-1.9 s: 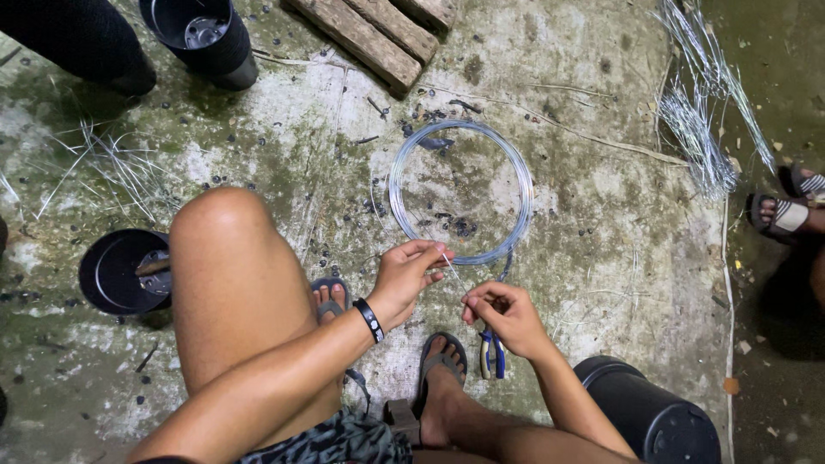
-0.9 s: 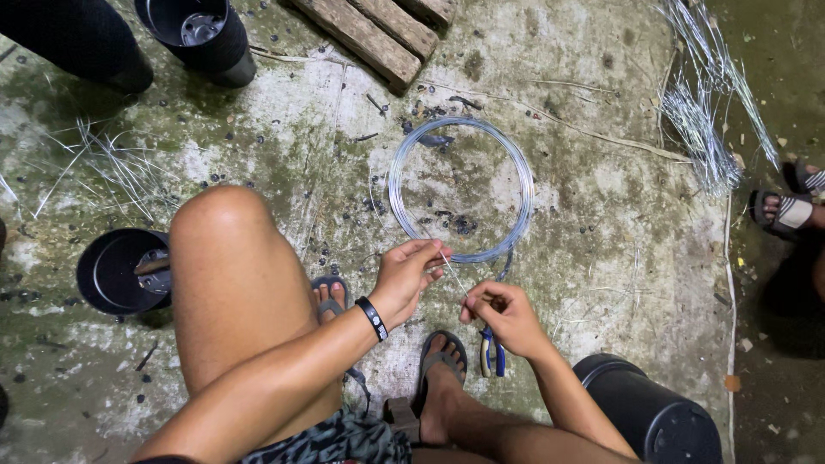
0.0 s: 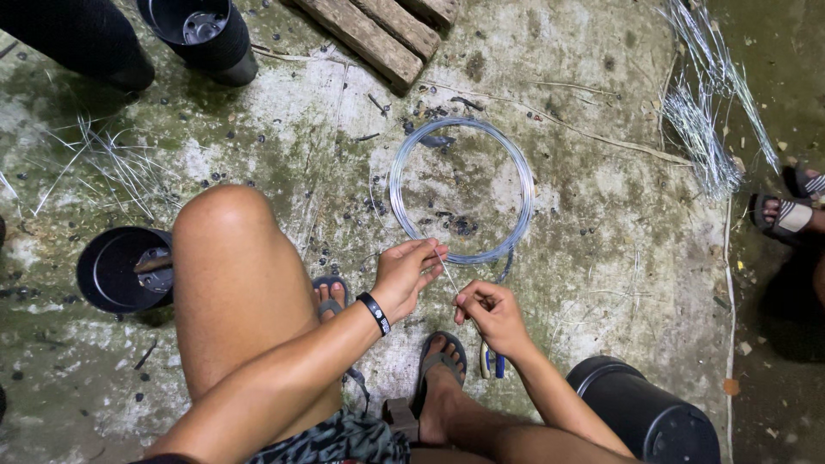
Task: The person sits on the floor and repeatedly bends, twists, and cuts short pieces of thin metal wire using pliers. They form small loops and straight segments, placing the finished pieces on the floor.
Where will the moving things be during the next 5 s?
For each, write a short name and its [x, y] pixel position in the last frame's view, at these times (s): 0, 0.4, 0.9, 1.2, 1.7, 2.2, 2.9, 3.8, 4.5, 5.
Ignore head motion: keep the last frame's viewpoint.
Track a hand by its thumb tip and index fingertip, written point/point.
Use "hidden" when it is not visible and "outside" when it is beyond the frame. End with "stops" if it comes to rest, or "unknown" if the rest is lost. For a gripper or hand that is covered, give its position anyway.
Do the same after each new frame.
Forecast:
blue-handled pliers: [491, 354] [491, 354] [491, 354] [491, 354] [502, 335] [521, 296] [510, 275] [509, 272] [513, 274] [521, 272]
short piece of thin wire: [450, 277] [447, 278] [430, 280] [416, 277] [427, 287] [433, 298] stops
left hand: [431, 243]/[437, 245] [429, 241]/[435, 242] [422, 241]/[419, 243] [421, 243]/[418, 243] [435, 264]/[433, 264] [449, 277]/[446, 279] [454, 283]/[450, 285] [456, 286]/[453, 289] [455, 286]/[455, 289] [447, 281]/[452, 287]
right hand: [462, 297]/[458, 305] [457, 301]/[454, 310] [441, 308]/[437, 313] [478, 294]/[474, 293] [483, 358]/[510, 347] [516, 316]/[523, 317] [493, 309]/[503, 295] [490, 305]/[503, 293] [485, 302]/[495, 286] [494, 300]/[500, 286]

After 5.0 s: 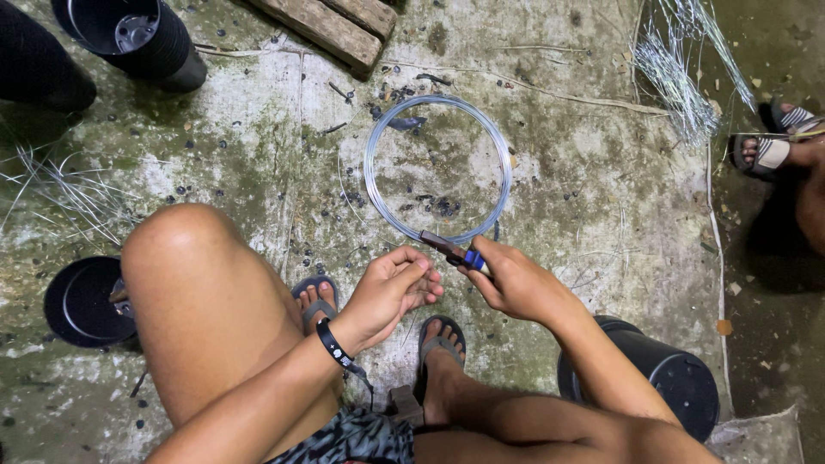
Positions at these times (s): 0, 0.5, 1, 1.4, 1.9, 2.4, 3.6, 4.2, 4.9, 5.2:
blue-handled pliers: [464, 255] [453, 262] [451, 265] [445, 269] [443, 271] [458, 286] [478, 330] [473, 315] stops
short piece of thin wire: [412, 286] [412, 276] [411, 272] [412, 269] [417, 277] [409, 279] [373, 258] stops
left hand: [421, 262]/[428, 267] [423, 256]/[433, 267] [413, 252]/[416, 248] [423, 246]/[431, 258] [416, 249]/[425, 260] [405, 242]/[417, 253] [367, 230]/[370, 239] [370, 231]/[372, 239] [394, 333]/[404, 352] [386, 268]/[392, 278]
right hand: [471, 274]/[475, 260] [460, 280]/[468, 261] [458, 280]/[461, 265] [456, 285]/[459, 268] [452, 284]/[462, 270] [467, 301]/[474, 290] [491, 329]/[479, 330] [567, 264]/[597, 259] [518, 256]/[507, 257] [564, 240]/[563, 230]

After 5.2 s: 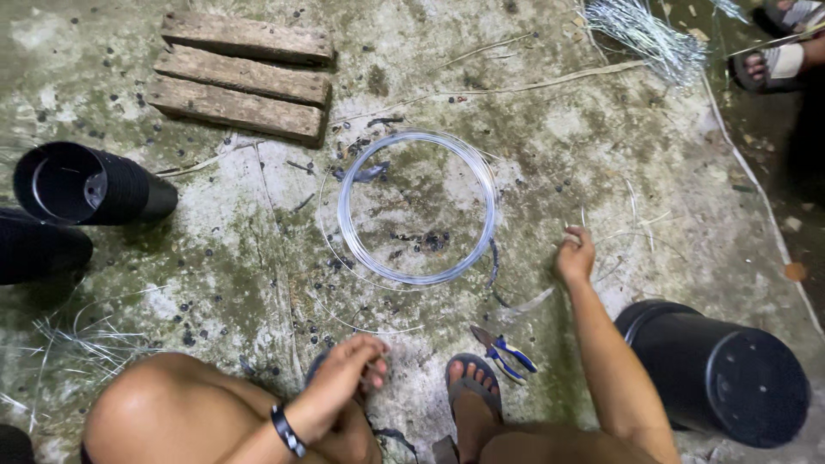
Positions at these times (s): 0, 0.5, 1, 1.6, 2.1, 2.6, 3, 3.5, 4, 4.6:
coil of silver wire: [416, 208] [416, 208] [413, 208] [410, 212] [419, 191] [426, 133] [385, 210] [364, 263] [409, 242] [425, 230]
left hand: [373, 349]/[384, 356] [341, 211]/[332, 189] [349, 182]/[331, 164] [349, 180]/[336, 165] [373, 126]/[382, 141] [412, 149]/[390, 155] [378, 177]/[335, 202] [400, 266]/[368, 261] [456, 247]/[434, 233] [468, 217]/[438, 222]
right hand: [570, 236]/[566, 224] [559, 219]/[554, 214] [548, 224]/[546, 217] [546, 221]/[545, 212] [562, 218]/[559, 213] [633, 173]/[622, 164] [679, 175]/[673, 157] [670, 202]/[658, 187] [649, 202]/[635, 189] [639, 190]/[643, 184]

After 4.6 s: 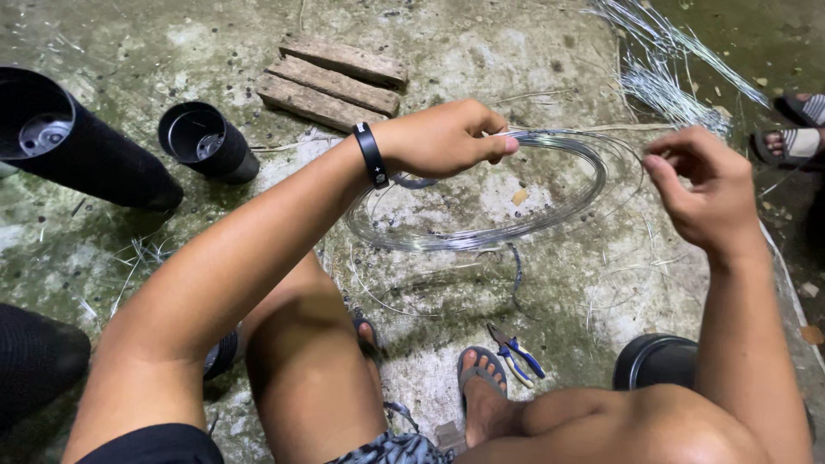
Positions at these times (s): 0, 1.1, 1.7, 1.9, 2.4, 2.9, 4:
coil of silver wire: [477, 191] [471, 191] [455, 194] [454, 195] [487, 200] [518, 151] [461, 123]
left hand: [517, 147]/[493, 162] [520, 152]/[489, 168] [501, 149]/[472, 164] [508, 162]/[477, 175] [536, 155]/[505, 173] [557, 65]/[540, 97] [495, 26]/[479, 33]
right hand: [646, 156]/[649, 152] [659, 153]/[656, 152] [671, 193]/[669, 190] [666, 174]/[662, 176] [616, 140]/[617, 131] [545, 240]/[535, 234] [474, 281]/[464, 276]

